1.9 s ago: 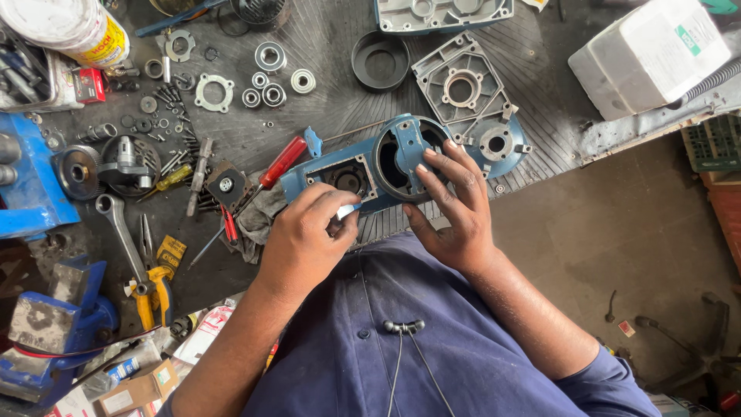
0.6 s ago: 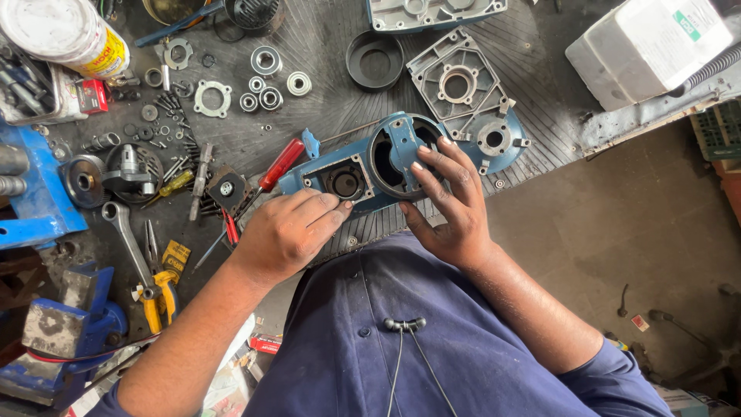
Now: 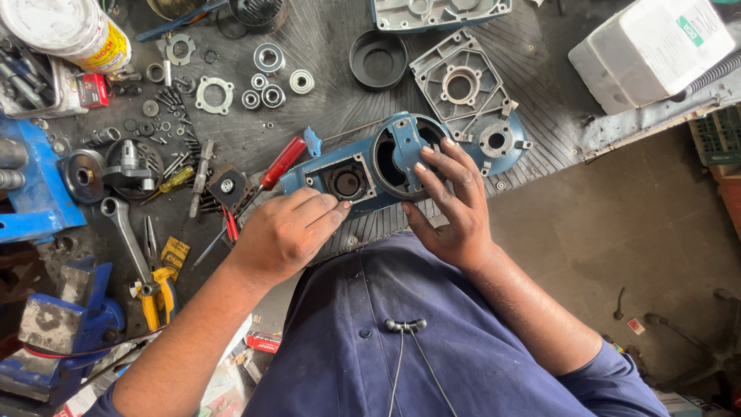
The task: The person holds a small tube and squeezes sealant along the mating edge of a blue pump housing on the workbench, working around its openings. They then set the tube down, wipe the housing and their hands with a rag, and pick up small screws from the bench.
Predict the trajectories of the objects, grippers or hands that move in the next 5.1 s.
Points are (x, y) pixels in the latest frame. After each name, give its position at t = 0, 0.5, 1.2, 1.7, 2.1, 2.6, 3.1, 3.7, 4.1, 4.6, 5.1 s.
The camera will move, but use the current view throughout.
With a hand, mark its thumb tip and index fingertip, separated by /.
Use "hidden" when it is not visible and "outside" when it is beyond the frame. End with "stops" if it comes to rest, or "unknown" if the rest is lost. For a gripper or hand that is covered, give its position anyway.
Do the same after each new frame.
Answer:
small white and blue sealant tube: hidden hidden hidden hidden hidden hidden hidden (306, 222) (257, 207) (292, 186) (290, 192)
left hand: (340, 213)/(344, 208) (335, 214)/(337, 211) (323, 221)/(331, 211) (319, 222)/(326, 212) (315, 223)/(322, 213) (310, 227)/(316, 216) (303, 226)/(307, 219) (297, 231)/(298, 224) (265, 210)/(259, 199) (300, 188)/(290, 176) (296, 189)/(287, 181)
right hand: (405, 205)/(416, 169) (405, 202)/(417, 167) (406, 203)/(418, 166) (407, 203)/(418, 170) (408, 203)/(417, 172) (408, 203)/(417, 172) (407, 205)/(418, 173) (409, 204)/(419, 174) (414, 200)/(423, 172) (418, 199)/(432, 176) (402, 204)/(413, 147)

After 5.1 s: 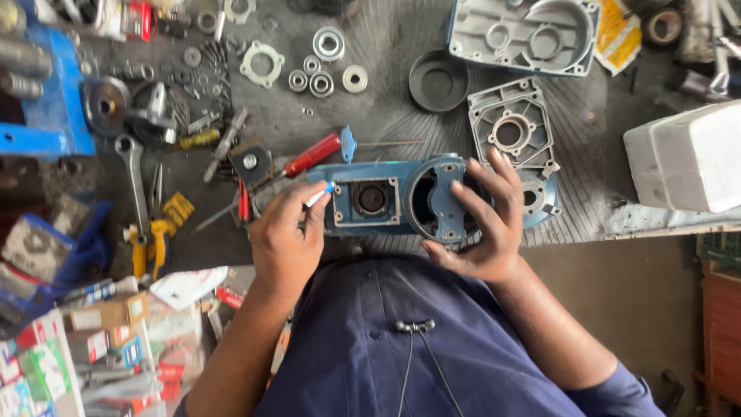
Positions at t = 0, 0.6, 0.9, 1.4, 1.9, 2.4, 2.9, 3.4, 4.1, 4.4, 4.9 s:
small white and blue sealant tube: (320, 195) (319, 194) (319, 197) (318, 199) (318, 203) (317, 206) (317, 210) (317, 215) (316, 221) stops
left hand: (326, 194)/(320, 183) (323, 195)/(317, 183) (323, 197)/(318, 188) (321, 201)/(316, 192) (322, 203)/(316, 195) (321, 206)/(315, 199) (322, 209)/(316, 202) (321, 212)/(315, 205) (318, 220)/(316, 211) stops

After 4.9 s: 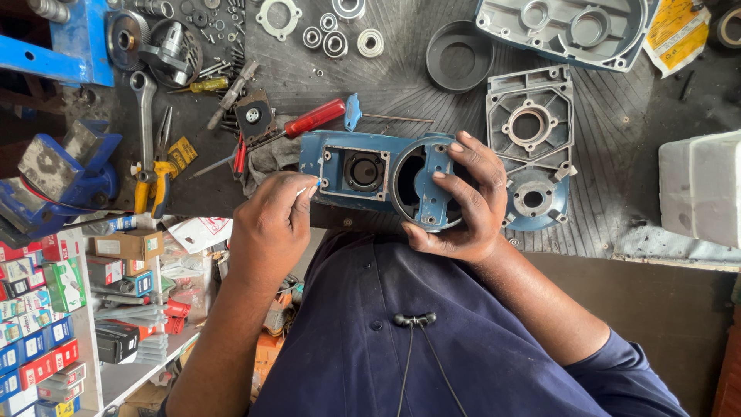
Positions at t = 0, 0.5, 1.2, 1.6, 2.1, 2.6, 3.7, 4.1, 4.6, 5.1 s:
small white and blue sealant tube: (308, 188) (306, 192) (305, 198) (306, 198) (306, 201) (303, 170) (315, 176) (313, 158) (313, 151) (312, 142)
left hand: (309, 187)/(309, 178) (308, 190)/(309, 182) (311, 195)/(310, 188) (307, 196)/(308, 189) (307, 201)/(307, 190) (309, 177)/(307, 164) (329, 174)/(317, 164) (322, 162)/(320, 151) (322, 152)/(321, 143) (320, 144)/(323, 139)
right hand: (401, 224)/(439, 174) (401, 223)/(440, 174) (403, 226)/(442, 177) (403, 226)/(441, 176) (405, 226)/(443, 176) (410, 225)/(449, 176) (430, 221)/(477, 166) (427, 224)/(471, 168) stops

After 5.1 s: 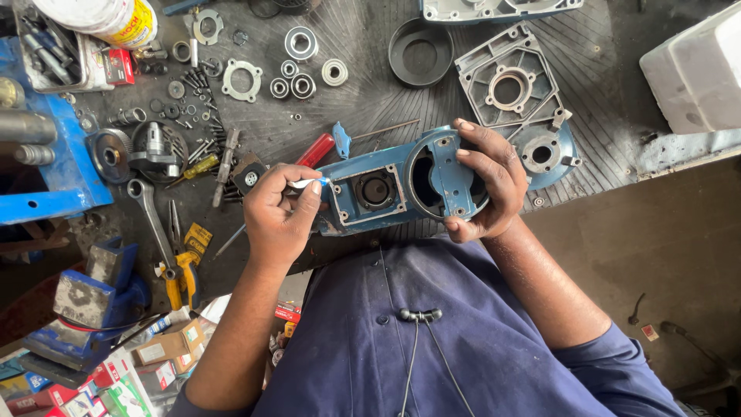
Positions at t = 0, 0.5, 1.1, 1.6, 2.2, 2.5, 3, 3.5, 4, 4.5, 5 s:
small white and blue sealant tube: (309, 183) (310, 181) (308, 161) (325, 166) (324, 178) (320, 174) (322, 167) (371, 161) (381, 160) stops
left hand: (318, 182)/(318, 176) (320, 179)/(320, 174) (310, 162)/(311, 154) (324, 176)/(320, 153) (321, 186)/(317, 168) (316, 180)/(313, 166) (334, 172)/(323, 160) (377, 168)/(380, 149) (376, 161)/(383, 155) (369, 157)/(379, 156) (366, 155)/(375, 158)

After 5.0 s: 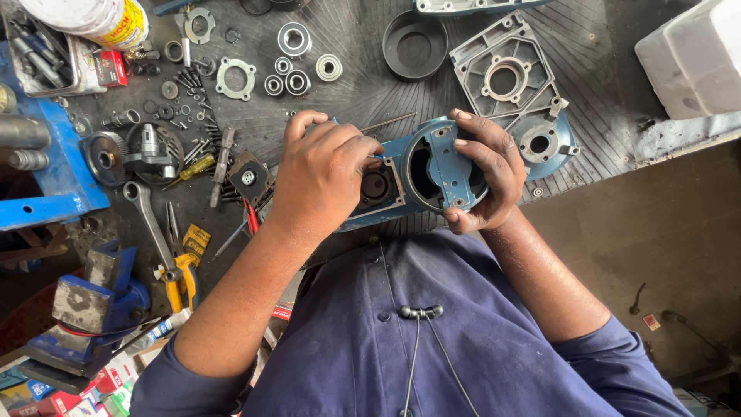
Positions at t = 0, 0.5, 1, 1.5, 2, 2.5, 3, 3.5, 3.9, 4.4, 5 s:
small white and blue sealant tube: (375, 156) (373, 157) (370, 162) (363, 163) (359, 165) (357, 166) (348, 168) (343, 169) (339, 172) (332, 174) (312, 164)
left hand: (362, 149)/(371, 151) (365, 153)/(369, 154) (363, 155)/(364, 157) (358, 159)/(360, 159) (356, 160)/(355, 162) (357, 161)/(354, 163) (344, 163)/(345, 164) (338, 164)/(339, 166) (337, 166)/(335, 169) (326, 167)/(331, 170) (321, 167)/(329, 171)

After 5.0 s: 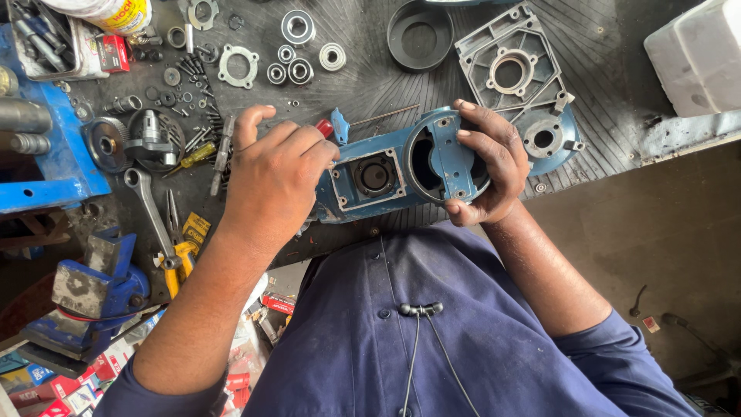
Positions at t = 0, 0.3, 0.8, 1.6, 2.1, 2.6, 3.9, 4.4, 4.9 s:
small white and blue sealant tube: (312, 152) (301, 147) (281, 136) (382, 278) (490, 229) (518, 149) (505, 153) stops
left hand: (322, 155)/(329, 159) (312, 146)/(321, 146) (281, 149)/(273, 124) (336, 269)/(351, 253) (253, 171)/(346, 145) (271, 201)/(343, 153) (270, 188)/(360, 149) (286, 171)/(379, 147) (311, 172)/(394, 148)
right hand: (444, 200)/(462, 131) (445, 200)/(462, 130) (445, 195)/(465, 124) (377, 289)/(379, 262) (491, 235)/(480, 209) (521, 149)/(499, 132) (507, 153)/(490, 135) stops

